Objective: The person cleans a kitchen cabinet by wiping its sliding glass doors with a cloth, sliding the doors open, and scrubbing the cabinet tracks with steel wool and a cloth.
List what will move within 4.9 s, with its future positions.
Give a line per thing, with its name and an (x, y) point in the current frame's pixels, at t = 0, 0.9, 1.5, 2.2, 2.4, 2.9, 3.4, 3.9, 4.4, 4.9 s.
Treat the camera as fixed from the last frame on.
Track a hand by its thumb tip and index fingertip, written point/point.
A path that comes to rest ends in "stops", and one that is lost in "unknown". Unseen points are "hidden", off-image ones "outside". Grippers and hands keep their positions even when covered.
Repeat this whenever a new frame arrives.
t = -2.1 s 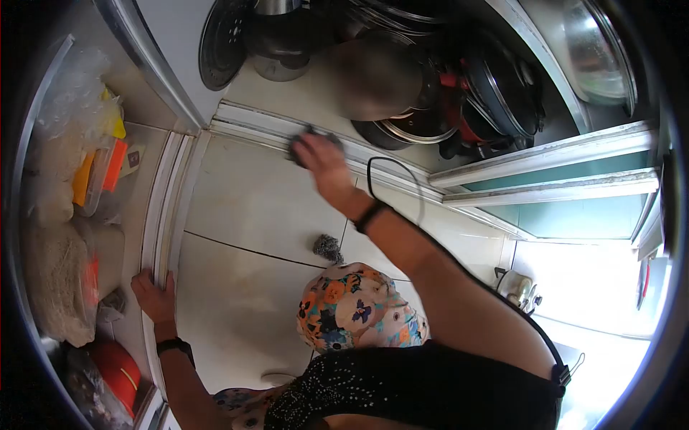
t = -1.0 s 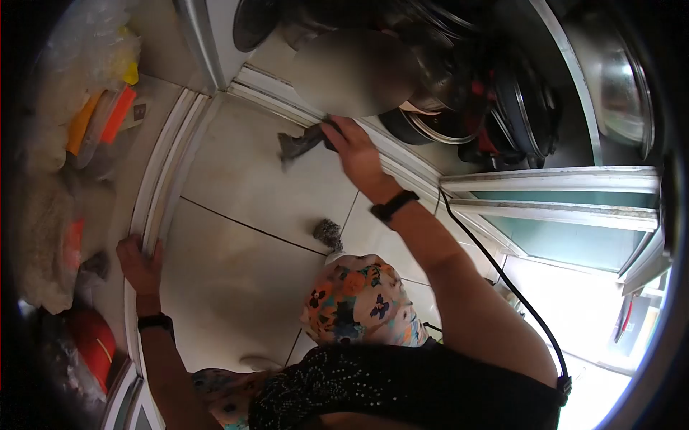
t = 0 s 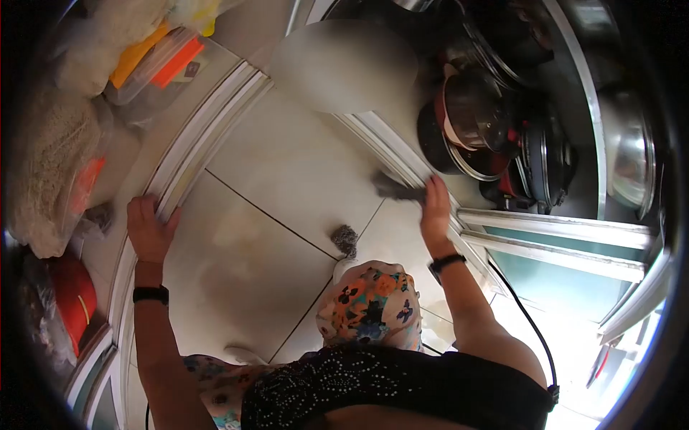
gray cleaning cloth: (403, 190) (452, 261) (475, 262) (484, 268) (475, 261) (486, 268) (485, 269) (487, 269) (446, 255) (335, 210)
left hand: (173, 209)/(154, 197) (171, 209)/(156, 193) (172, 207)/(157, 192) (162, 208)/(148, 192) (158, 208)/(146, 189) (150, 203)/(139, 180) (145, 200)/(140, 181) (146, 201)/(140, 181) (167, 208)/(156, 188) (213, 187)/(198, 173)
right hand: (423, 200)/(427, 177) (460, 262)/(460, 255) (475, 260)/(481, 256) (492, 265)/(489, 261) (488, 263)/(488, 260) (493, 266)/(491, 263) (493, 269)/(491, 265) (492, 269)/(490, 266) (454, 249)/(449, 246) (354, 242)/(358, 230)

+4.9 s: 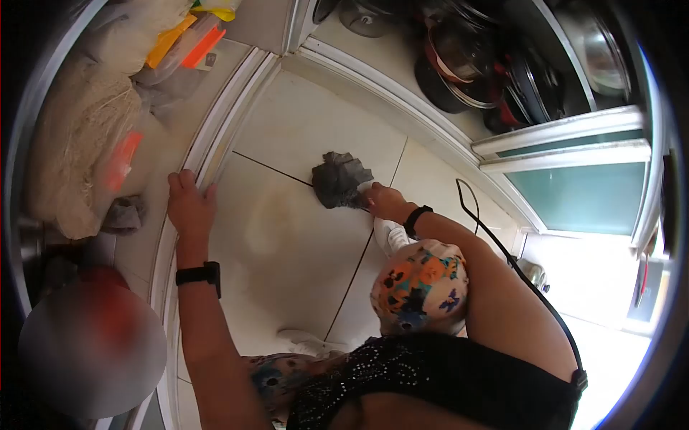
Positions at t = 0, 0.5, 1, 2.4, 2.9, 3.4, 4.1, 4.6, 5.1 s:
gray cleaning cloth: (340, 180) (339, 189) (437, 195) hidden hidden (421, 188) (315, 183) (313, 196) (505, 192)
steel wool scrubber: hidden hidden (390, 207) (531, 214) (478, 177) (467, 170) (398, 212) (390, 213) (451, 227)
left hand: (211, 188)/(192, 178) (203, 193)/(185, 181) (415, 166)/(415, 158) (486, 156)/(481, 144) (487, 155)/(480, 145) (487, 157)/(479, 145) (296, 207)/(288, 192) (295, 216)/(293, 207) (504, 167)/(497, 156)
right hand: (369, 208)/(370, 196) (362, 215)/(361, 197) (394, 209)/(386, 195) (528, 212)/(528, 212) (482, 177)/(482, 177) (472, 170)/(475, 166) (418, 218)/(419, 203) (398, 213)/(395, 204) (479, 182)/(473, 179)

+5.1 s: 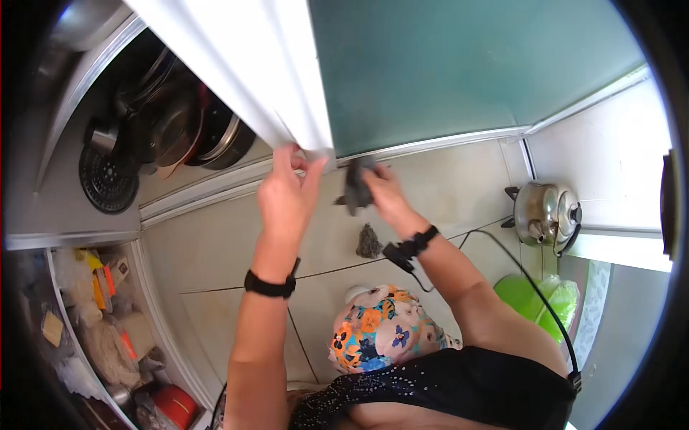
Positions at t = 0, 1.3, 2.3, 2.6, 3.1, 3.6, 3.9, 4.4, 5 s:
gray cleaning cloth: (357, 185) (484, 133) (407, 156) (412, 156) (345, 183) (263, 191) (221, 105) (321, 166) (221, 272)
steel wool scrubber: (368, 242) (368, 242) (368, 242) (368, 242) (368, 242) (368, 242) (368, 242) (368, 242) (387, 234)
left hand: (319, 165)/(300, 163) (313, 153)/(288, 147) (322, 151)/(287, 150) (333, 149)/(301, 146) (293, 238)/(285, 242) (230, 260)/(221, 263) (209, 258)/(201, 263) (224, 259)/(217, 262) (249, 262)/(235, 242)
right hand: (362, 171)/(358, 171) (479, 130)/(484, 133) (409, 155)/(415, 150) (412, 150)/(419, 146) (365, 174)/(372, 158) (320, 143)/(306, 149) (344, 78)/(306, 65) (353, 140)/(339, 137) (388, 235)/(385, 226)

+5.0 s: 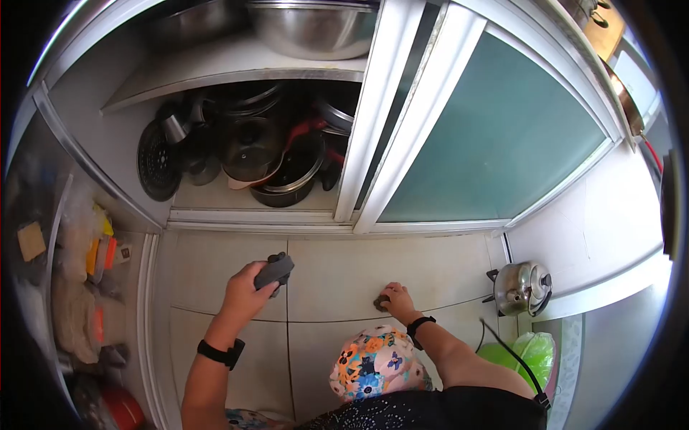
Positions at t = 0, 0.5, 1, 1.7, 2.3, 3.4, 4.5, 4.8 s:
gray cleaning cloth: (274, 272) (246, 256) (244, 254) (242, 261) (255, 260) (266, 264) (252, 255) (264, 260)
steel wool scrubber: (382, 302) (436, 69) (397, 140) (390, 162) (385, 181) (397, 146) (369, 163) (349, 222)
left hand: (275, 285)/(268, 266) (249, 268)/(242, 250) (246, 267)/(239, 249) (244, 271)/(238, 254) (256, 274)/(250, 255) (266, 275)/(260, 257) (251, 268)/(245, 250) (261, 270)/(255, 252)
right hand: (382, 304)/(381, 296) (440, 80)/(449, 77) (424, 124)/(426, 126) (403, 166)/(408, 171) (399, 170)/(410, 174) (412, 148)/(419, 155) (399, 164)/(396, 162) (374, 217)/(378, 218)

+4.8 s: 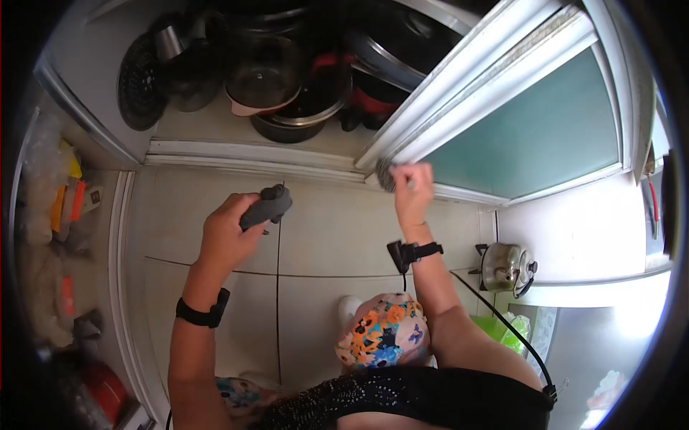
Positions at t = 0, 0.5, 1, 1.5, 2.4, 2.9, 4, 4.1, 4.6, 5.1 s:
gray cleaning cloth: (267, 207) (279, 211) (589, 40) (391, 166) (567, 45) (573, 40) outside (521, 2) (450, 48) (425, 71)
steel wool scrubber: (388, 174) (332, 252) stops
left hand: (263, 219)/(257, 197) (285, 223)/(279, 207) (297, 214)/(312, 202) (260, 206)/(275, 201) (279, 204)/(286, 198) (278, 206)/(283, 201) outside outside (445, 46)/(442, 28) (414, 64)/(431, 45)
right hand: (396, 170)/(402, 172) (345, 229)/(349, 208) (576, 36)/(611, 44) (402, 176)/(398, 170) (549, 70)/(572, 70) (546, 46)/(575, 60) (365, 183)/(355, 179) (356, 193)/(349, 190) (382, 193)/(377, 193) (364, 196)/(361, 197)

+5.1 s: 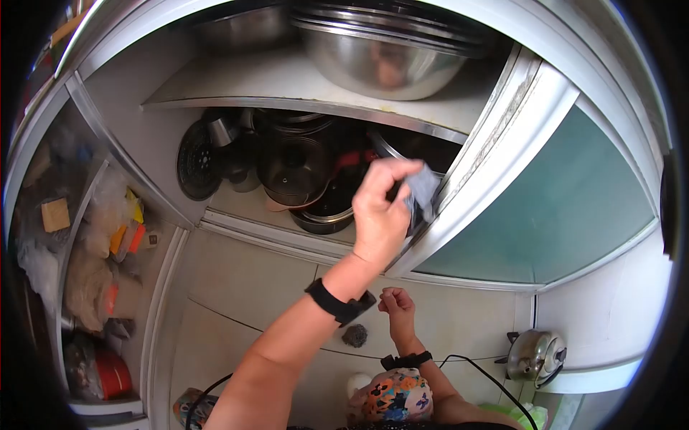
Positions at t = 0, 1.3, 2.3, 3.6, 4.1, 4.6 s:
gray cleaning cloth: (421, 193) (202, 97) (170, 83) (259, 214) (280, 234) (334, 244)
left hand: (413, 186)/(425, 168) (217, 87)/(219, 87) (192, 73)/(194, 70) (263, 228)/(265, 216) (301, 249)/(300, 237) (331, 255)/(343, 244)
right hand: (387, 292)/(384, 292) (365, 306)/(375, 290) unknown

